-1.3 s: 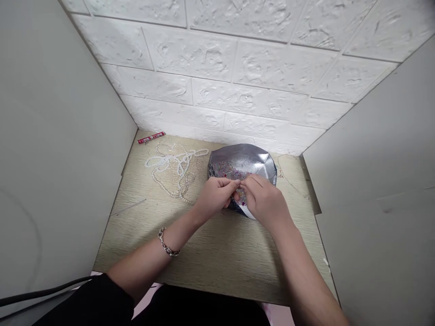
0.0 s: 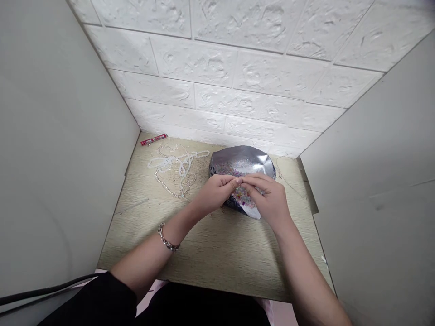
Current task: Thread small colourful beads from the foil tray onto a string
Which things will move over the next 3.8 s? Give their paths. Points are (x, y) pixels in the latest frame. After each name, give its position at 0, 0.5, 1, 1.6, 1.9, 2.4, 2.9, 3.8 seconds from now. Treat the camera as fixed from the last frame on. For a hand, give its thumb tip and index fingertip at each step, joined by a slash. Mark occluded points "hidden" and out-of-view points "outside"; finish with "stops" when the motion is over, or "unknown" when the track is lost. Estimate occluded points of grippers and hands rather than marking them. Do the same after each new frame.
left hand: (243, 180)/(231, 194) (243, 178)/(240, 192) (244, 179)/(236, 194) (243, 181)/(239, 190) (244, 181)/(238, 191) (244, 181)/(239, 193) stops

